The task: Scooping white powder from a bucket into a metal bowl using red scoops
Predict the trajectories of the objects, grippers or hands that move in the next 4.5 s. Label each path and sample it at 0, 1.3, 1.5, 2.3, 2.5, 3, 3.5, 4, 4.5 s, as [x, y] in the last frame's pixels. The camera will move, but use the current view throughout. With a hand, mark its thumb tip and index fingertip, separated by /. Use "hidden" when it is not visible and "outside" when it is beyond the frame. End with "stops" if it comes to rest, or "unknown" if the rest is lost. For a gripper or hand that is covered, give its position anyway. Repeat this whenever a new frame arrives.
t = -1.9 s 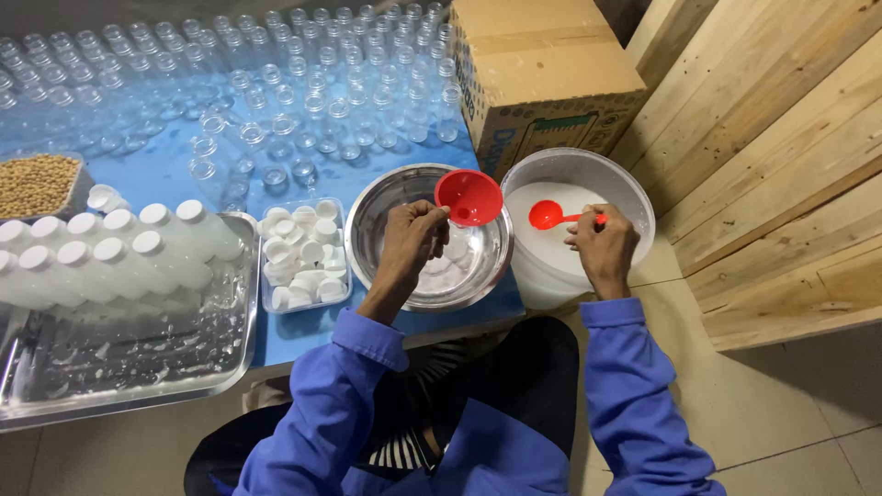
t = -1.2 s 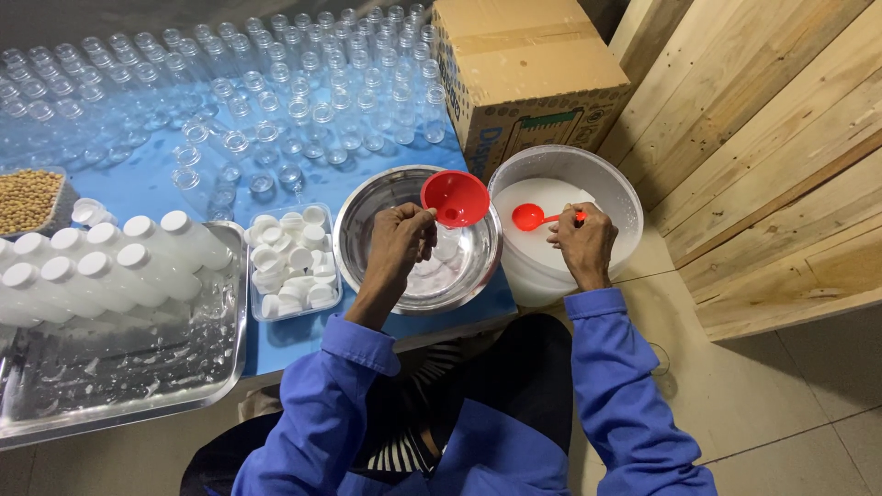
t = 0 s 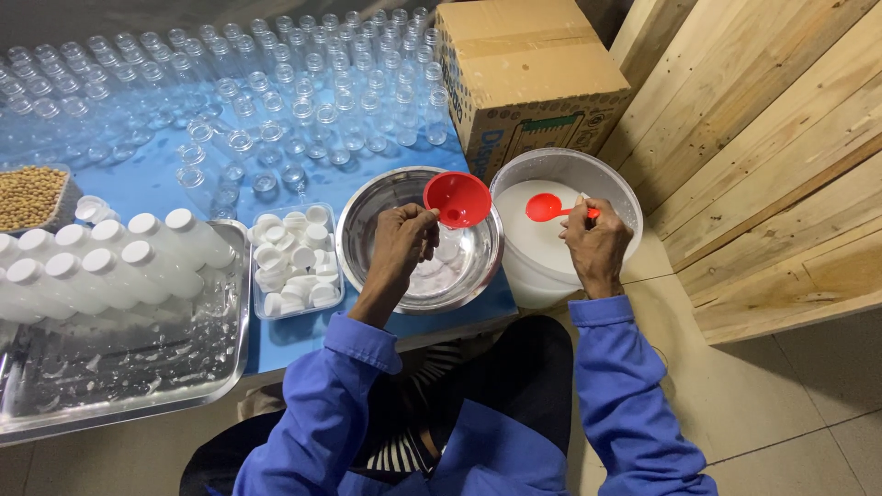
red plastic ladle: [557, 209] [554, 188] [549, 212] [557, 214] [561, 214] [549, 183] [480, 208] [548, 214] [542, 224]
right hand: [580, 205]/[576, 208] [604, 205]/[592, 199] [580, 213]/[574, 211] [585, 216]/[580, 214] [589, 212]/[585, 211] [610, 180]/[593, 186] [500, 240]/[498, 229] [580, 216]/[573, 213] [566, 216]/[560, 222]

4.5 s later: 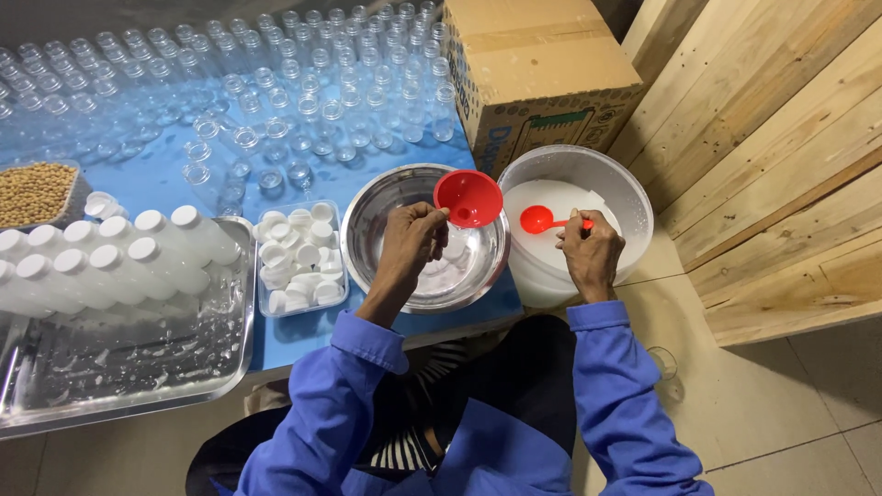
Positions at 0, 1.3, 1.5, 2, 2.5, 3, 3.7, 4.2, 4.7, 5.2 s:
red plastic ladle: [550, 222] [508, 188] [489, 209] [561, 211] [554, 221] [561, 214] [553, 185] [490, 196] [551, 215] [547, 224]
right hand: [574, 214]/[569, 219] [540, 219]/[540, 213] [504, 240]/[503, 232] [595, 209]/[588, 207] [576, 212]/[571, 218] [585, 209]/[580, 216] [623, 185]/[602, 191] [520, 238]/[521, 225] [577, 209]/[574, 214] [567, 214]/[564, 220]

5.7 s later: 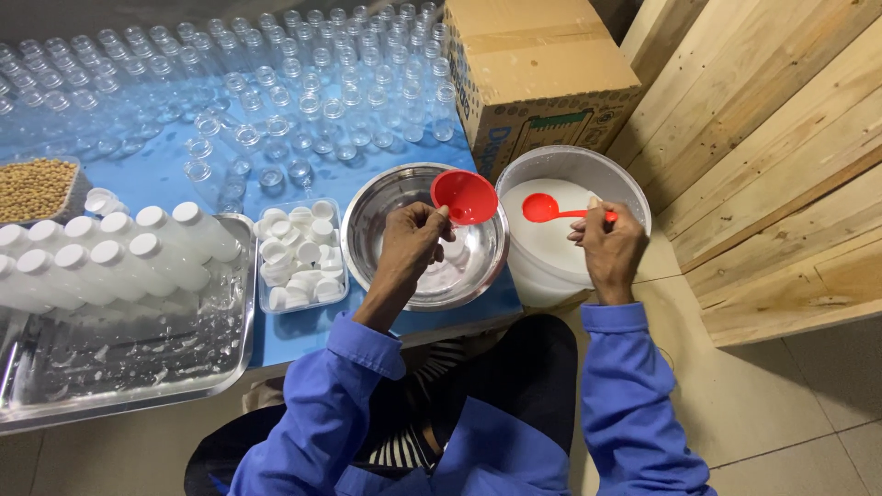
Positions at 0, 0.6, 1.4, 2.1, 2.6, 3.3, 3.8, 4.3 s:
red plastic ladle: [557, 212] [504, 188] [552, 216] [546, 218] [543, 178] [552, 189] [545, 221] [550, 211]
right hand: [595, 207]/[587, 210] [529, 213]/[530, 204] [577, 208]/[572, 214] [581, 207]/[573, 214] [605, 163]/[591, 176] [583, 192]/[577, 193] [567, 212]/[564, 217] [592, 205]/[581, 207]

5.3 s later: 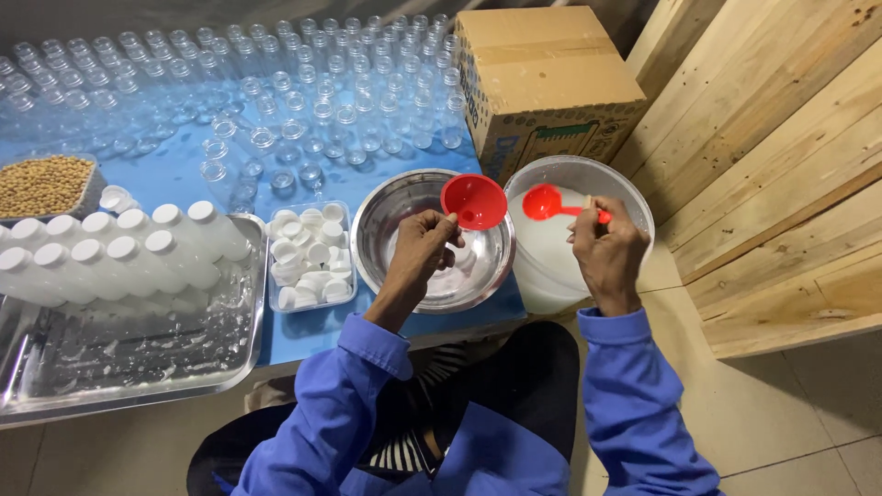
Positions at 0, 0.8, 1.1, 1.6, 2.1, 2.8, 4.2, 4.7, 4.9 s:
red plastic ladle: [558, 207] [552, 230] [562, 215] [521, 191] [554, 218] [545, 225] [541, 225] [558, 236] [553, 231]
right hand: [590, 208]/[584, 206] [577, 222]/[572, 223] [606, 212]/[595, 212] [547, 205]/[546, 203] [581, 216]/[577, 219] [563, 225]/[562, 229] [552, 231]/[549, 228] [553, 238]/[550, 246] [551, 232]/[547, 231]

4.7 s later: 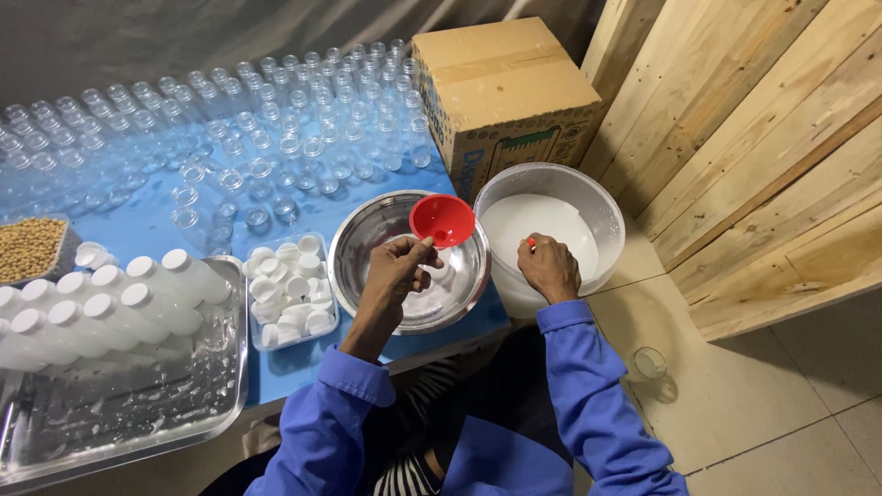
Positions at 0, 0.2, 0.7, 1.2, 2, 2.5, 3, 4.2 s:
red plastic ladle: [531, 242] [525, 238] [527, 240] [530, 238] [526, 229] [526, 221] [528, 226] [462, 203]
right hand: [526, 245]/[525, 252] [523, 240]/[520, 239] [525, 240]/[520, 244] [526, 241]/[521, 244] [538, 234]/[535, 230] [548, 219]/[543, 222] [551, 217]/[547, 220] [493, 228]/[487, 222]

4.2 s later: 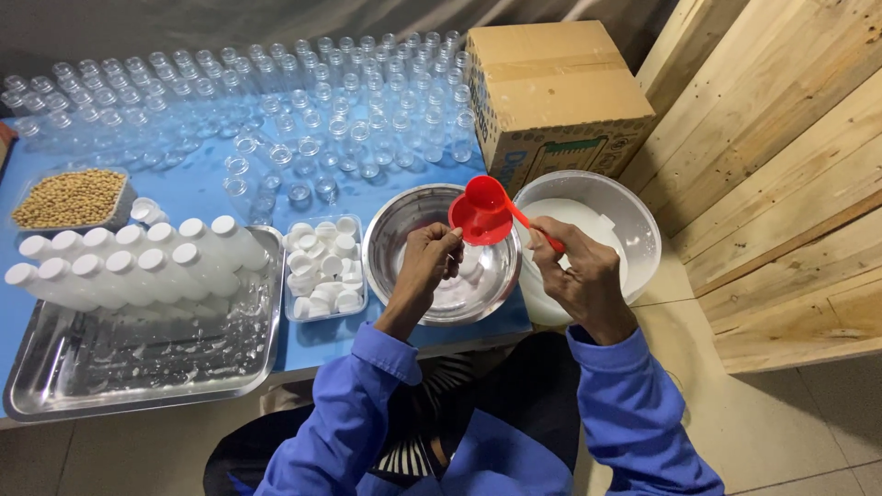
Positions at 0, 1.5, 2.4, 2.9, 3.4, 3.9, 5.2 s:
red plastic ladle: [509, 205] [581, 222] [569, 223] [560, 248] [579, 234] [534, 211] [566, 254]
right hand: [536, 233]/[530, 227] [634, 218]/[620, 223] [600, 233]/[594, 230] [585, 248]/[580, 248] [621, 232]/[609, 235] [592, 206]/[577, 210] [591, 242]/[586, 251]

